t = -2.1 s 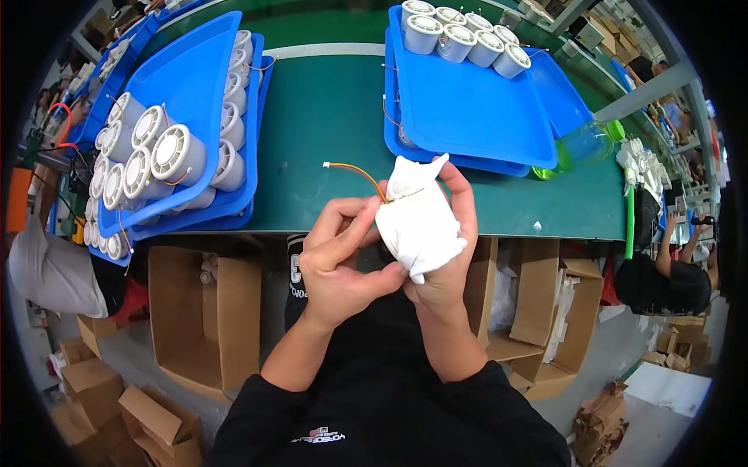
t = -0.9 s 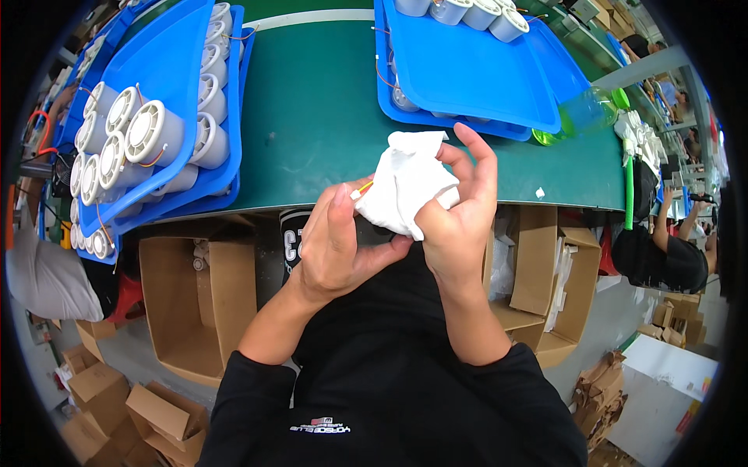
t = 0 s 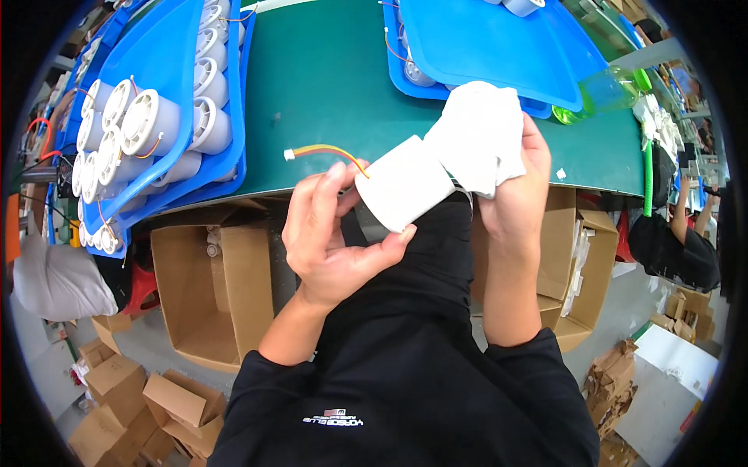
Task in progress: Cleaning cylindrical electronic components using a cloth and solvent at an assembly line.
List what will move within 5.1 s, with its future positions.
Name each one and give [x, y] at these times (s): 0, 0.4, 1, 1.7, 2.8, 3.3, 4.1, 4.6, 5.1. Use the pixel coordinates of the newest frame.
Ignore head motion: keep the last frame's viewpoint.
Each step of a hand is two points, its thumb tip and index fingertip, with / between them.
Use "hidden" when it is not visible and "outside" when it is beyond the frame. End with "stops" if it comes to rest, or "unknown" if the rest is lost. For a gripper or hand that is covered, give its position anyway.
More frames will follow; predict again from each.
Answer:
white cleaning cloth: [479, 134] [522, 142] [525, 139] [483, 147] [409, 181] [455, 66] [503, 97] [531, 147] [487, 206]
white cylindrical component with wire: [404, 183] [384, 152] [377, 130] [392, 124] [414, 143] [399, 148] [383, 146] [405, 73] outside
left hand: [407, 224]/[347, 160] [374, 194]/[346, 140] [321, 143]/[393, 139] [338, 138]/[407, 135] [361, 162]/[396, 145] [345, 164]/[412, 155] [341, 158]/[413, 156] [347, 64]/[385, 53] outside
right hand: [505, 108]/[489, 114] [546, 136]/[528, 119] [561, 147]/[538, 113] [517, 153]/[535, 142] [427, 195]/[414, 178] [483, 95]/[493, 79] [521, 119]/[534, 104] [543, 171]/[555, 159] [498, 222]/[503, 211]

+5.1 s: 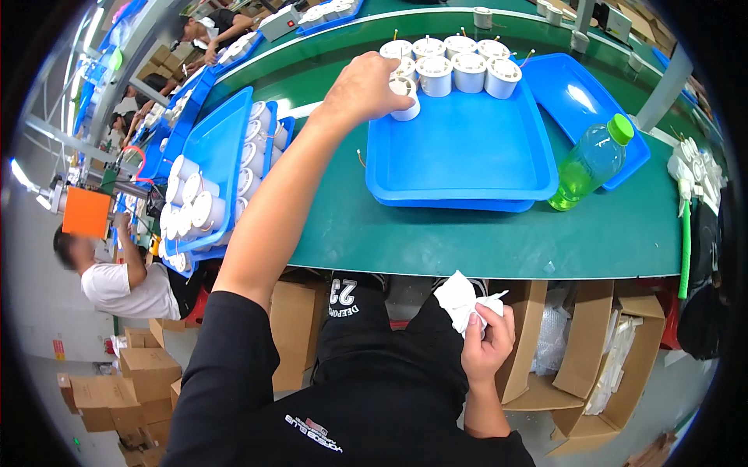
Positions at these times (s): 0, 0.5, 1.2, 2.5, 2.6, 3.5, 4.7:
white cleaning cloth: [463, 301] [466, 303] [396, 303] [397, 281] [402, 271] [386, 242] [388, 255]
white cylindrical component with wire: [185, 169] [185, 169] [185, 169] [172, 134] [160, 131] [348, 222] [365, 240]
left hand: [405, 101]/[396, 65] [380, 339]/[383, 335] [359, 291]/[340, 286] [182, 136]/[173, 114] [177, 135]/[164, 107] [353, 257]/[330, 236] [365, 273]/[352, 226]
right hand: [473, 317]/[477, 307] [480, 317]/[482, 306] [417, 318]/[416, 309] [414, 295]/[413, 282] [418, 285]/[418, 272] [367, 264]/[363, 246] [382, 267]/[409, 245]

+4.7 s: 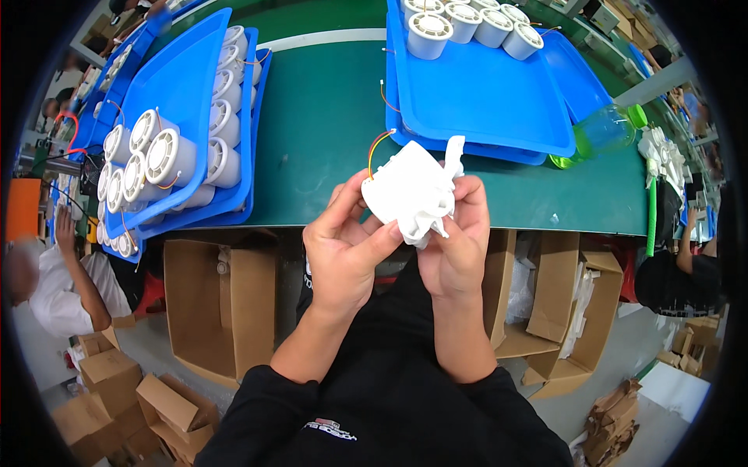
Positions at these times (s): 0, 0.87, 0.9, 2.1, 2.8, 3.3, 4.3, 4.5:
white cleaning cloth: [435, 201] [427, 145] [426, 145] [485, 184] [466, 207] [433, 206] [504, 198] [507, 201]
white cylindrical component with wire: [403, 183] [407, 207] [408, 206] [328, 189] [285, 228] [358, 207] [399, 192] [411, 194]
left hand: [403, 224]/[374, 167] [359, 208]/[398, 192] [358, 206]/[399, 192] [321, 199]/[378, 190] [329, 220]/[324, 253] [322, 199]/[386, 186] [376, 213]/[365, 179] [405, 223]/[374, 179]
right hand: [433, 215]/[456, 190] [449, 150]/[451, 142] [450, 148]/[451, 142] [515, 181]/[516, 165] [489, 203]/[495, 182] [424, 217]/[455, 203] [519, 196]/[533, 194] [512, 205]/[535, 202]

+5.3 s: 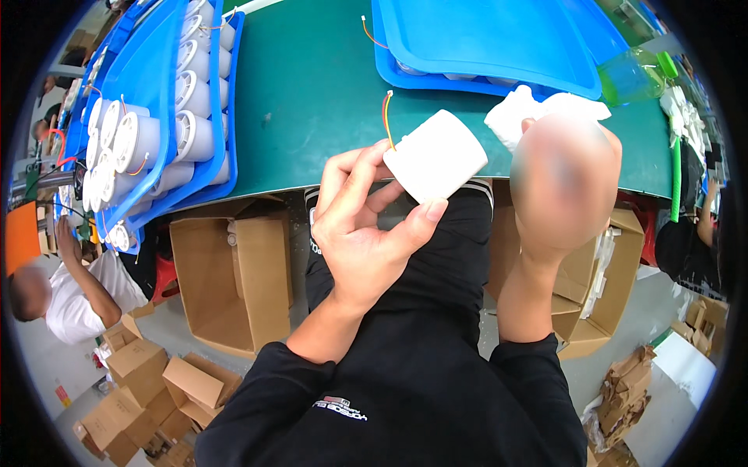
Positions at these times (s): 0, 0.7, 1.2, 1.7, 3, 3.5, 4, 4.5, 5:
white cleaning cloth: [532, 113] [562, 149] [565, 153] [574, 163] [492, 202] [444, 181] [201, 132] [401, 151] [406, 144]
white cylindrical component with wire: [436, 158] [439, 157] [450, 163] [470, 166] outside stops
white cylindrical component with wire: [138, 144] [138, 144] [138, 144] [138, 144] [138, 144] [121, 120] [176, 200] [325, 126] [346, 155]
left hand: [442, 202]/[389, 139] [444, 205]/[389, 134] [455, 215]/[400, 137] [471, 223]/[424, 141] outside [127, 138]/[123, 87] [221, 197]/[133, 101] [328, 184]/[279, 148] [352, 210]/[325, 134]
right hand: [523, 127]/[545, 126] [548, 153]/[580, 160] [558, 161]/[587, 168] [564, 164]/[589, 167] [492, 205]/[505, 205] [441, 186]/[457, 182] [227, 183]/[194, 185] [355, 174]/[383, 169] [422, 132]/[418, 130]

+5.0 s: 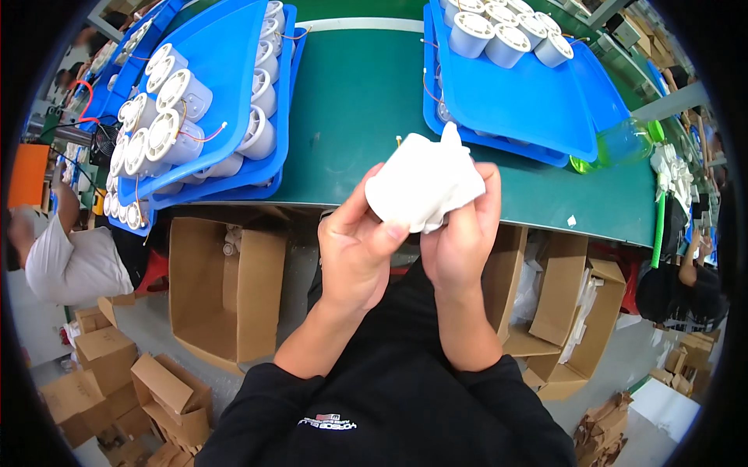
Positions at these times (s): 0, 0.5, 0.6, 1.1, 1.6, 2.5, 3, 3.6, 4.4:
white cleaning cloth: [450, 181] [571, 156] [572, 166] [544, 177] [536, 180] [446, 202] [410, 218] [480, 199] [509, 207]
white cylindrical component with wire: [407, 181] [408, 171] [410, 168] [404, 166] [405, 166] [423, 167] [439, 189] [455, 248] [447, 225]
left hand: [410, 225]/[387, 161] [357, 183]/[403, 172] [355, 181]/[410, 173] [354, 176]/[425, 178] [356, 176]/[428, 179] [399, 198]/[409, 172] [432, 229]/[408, 171] [439, 281]/[428, 234] [433, 258]/[418, 217]
right hand: [463, 174]/[461, 172] [600, 165]/[590, 113] [598, 172]/[594, 126] [564, 181]/[571, 172] [550, 186]/[560, 181] [420, 226]/[439, 215] [439, 241]/[446, 230] [485, 211]/[493, 203] [512, 218]/[520, 213]

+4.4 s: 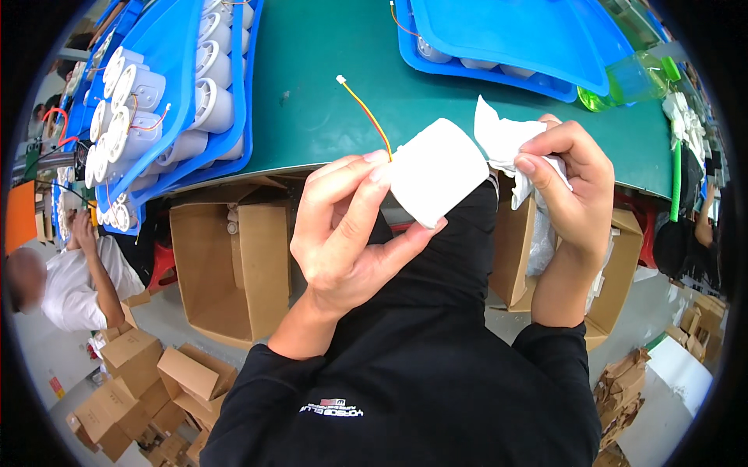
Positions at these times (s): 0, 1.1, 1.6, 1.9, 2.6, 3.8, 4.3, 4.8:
white cleaning cloth: [514, 146] [539, 141] [543, 142] [542, 141] [604, 110] [590, 176] [530, 149] [466, 43]
white cylindrical component with wire: [436, 172] [397, 71] [378, 32] [378, 28] [485, 30] outside outside outside
white cylindrical component with wire: [139, 89] [139, 89] [139, 89] [139, 89] [139, 89] [139, 89] [145, 80] [148, 29]
left hand: [428, 213]/[396, 165] [408, 121]/[361, 66] [323, 56]/[402, 50] [326, 56]/[417, 49] [405, 40]/[503, 56] outside [158, 73]/[126, 79] [153, 42]/[141, 11]
right hand: [519, 159]/[528, 154] [545, 147]/[554, 143] [548, 145]/[557, 143] [550, 147]/[558, 145] [589, 134]/[612, 132] [589, 179]/[594, 179] [534, 153]/[542, 151] [466, 60]/[492, 44]

